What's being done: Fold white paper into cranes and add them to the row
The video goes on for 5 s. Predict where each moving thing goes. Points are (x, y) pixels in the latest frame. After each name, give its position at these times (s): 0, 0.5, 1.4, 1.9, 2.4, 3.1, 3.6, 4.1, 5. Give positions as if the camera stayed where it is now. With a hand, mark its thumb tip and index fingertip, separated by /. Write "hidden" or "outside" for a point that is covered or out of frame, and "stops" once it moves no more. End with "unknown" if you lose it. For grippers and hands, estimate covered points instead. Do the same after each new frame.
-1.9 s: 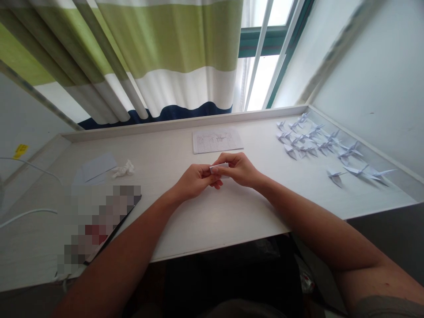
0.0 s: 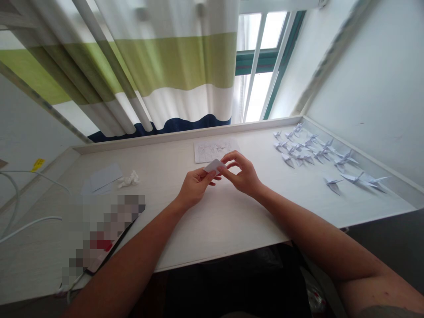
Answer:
small folded white paper: (213, 167) (211, 171) (213, 175) (217, 181) (214, 186) (213, 174) (218, 179) (219, 176) (222, 182)
left hand: (219, 170)/(220, 170) (217, 173)/(219, 170) (210, 168)/(208, 169) (216, 173)/(213, 172) (215, 179)/(218, 180) (215, 170)/(214, 168) (226, 185)/(221, 192) (227, 180)/(224, 190) (226, 180)/(219, 192)
right hand: (217, 169)/(222, 165) (218, 172)/(222, 173) (215, 171)/(215, 167) (216, 171)/(216, 169) (219, 181)/(219, 183) (214, 173)/(217, 180) (215, 170)/(222, 180) (214, 168)/(221, 178) (216, 173)/(221, 179)

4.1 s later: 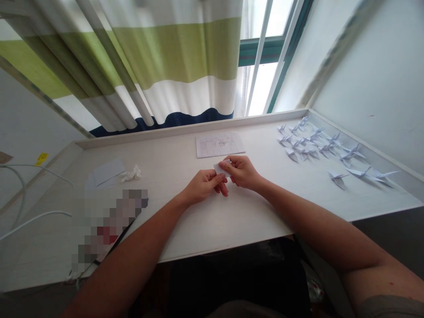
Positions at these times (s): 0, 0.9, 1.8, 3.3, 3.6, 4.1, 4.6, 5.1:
small folded white paper: (221, 170) (225, 176) (210, 174) (217, 177) (217, 178) (217, 178) (218, 177) (221, 181)
left hand: (230, 174)/(227, 184) (229, 174)/(222, 187) (212, 178)/(202, 174) (213, 179)/(213, 183) (212, 179)/(211, 184) (213, 182)/(211, 185) (213, 180)/(215, 172) (215, 182)/(220, 178)
right hand: (217, 162)/(224, 172) (218, 167)/(223, 173) (218, 181)/(215, 181) (218, 175)/(219, 179) (218, 174)/(221, 179) (220, 176)/(222, 180) (219, 176)/(223, 178) (223, 177)/(226, 178)

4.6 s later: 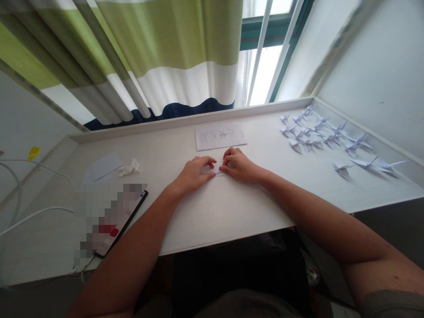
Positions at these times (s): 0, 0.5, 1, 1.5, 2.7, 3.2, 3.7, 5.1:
left hand: (214, 173)/(216, 165) (216, 175)/(221, 171) (220, 183)/(223, 186) (221, 185)/(222, 188) (221, 183)/(229, 185) (222, 183)/(229, 189) (221, 186)/(225, 190) (222, 186)/(227, 187)

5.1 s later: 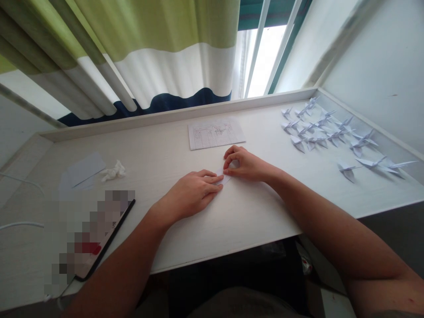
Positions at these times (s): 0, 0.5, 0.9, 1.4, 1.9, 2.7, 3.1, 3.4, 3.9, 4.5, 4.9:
left hand: (218, 191)/(225, 191) (220, 193)/(226, 193) (223, 193)/(229, 194) (221, 192)/(221, 192) (218, 184)/(214, 174) (220, 184)/(222, 184) (219, 184)/(223, 183) (219, 184)/(221, 184) (219, 185)/(219, 190) stops
right hand: (224, 172)/(225, 173) (228, 174)/(228, 175) (227, 177)/(229, 176) (229, 183)/(217, 170) (227, 183)/(214, 175) (225, 175)/(223, 177) (225, 174)/(228, 176) (224, 177)/(227, 179) (227, 177)/(230, 179) (234, 180)/(234, 181) (226, 175)/(228, 175)

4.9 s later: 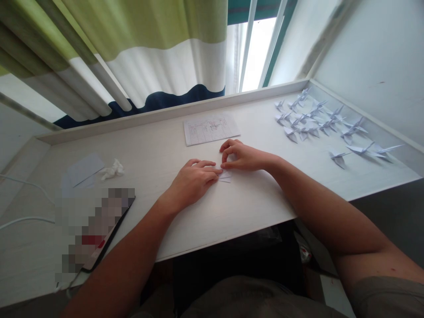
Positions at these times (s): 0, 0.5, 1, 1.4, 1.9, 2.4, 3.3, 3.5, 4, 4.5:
small folded white paper: (224, 174) (225, 175) (225, 176) (221, 165) stops
left hand: (216, 177)/(217, 184) (217, 178)/(223, 180) (215, 178)/(222, 181) (220, 182)/(225, 170) (220, 183)/(224, 170) (219, 182)/(222, 172) (220, 182)/(224, 169) (220, 182)/(223, 168) (221, 182)/(223, 168) (219, 182)/(219, 167)
right hand: (222, 167)/(224, 168) (221, 169)/(223, 168) (223, 170)/(220, 166) (223, 160)/(222, 160) (224, 160)/(220, 163) (220, 162)/(219, 164) (226, 158)/(222, 159) (225, 159)/(223, 161) (221, 161)/(224, 161) (221, 162)/(223, 160)

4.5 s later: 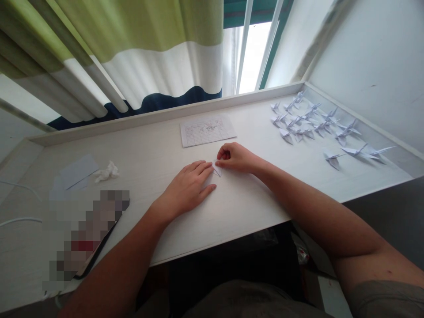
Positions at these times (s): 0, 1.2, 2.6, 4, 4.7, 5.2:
small folded white paper: (216, 169) (208, 166) (204, 158) (205, 156) (207, 158) (206, 152)
left hand: (215, 184)/(215, 169) (208, 171)/(206, 161) (206, 158)/(196, 153) (216, 164)/(212, 165) (212, 162)/(207, 170) (204, 150)/(203, 153)
right hand: (217, 164)/(219, 162) (212, 161)/(216, 161) (204, 156)/(207, 152) (204, 153)/(208, 158) (204, 153)/(209, 160) (207, 151)/(209, 154)

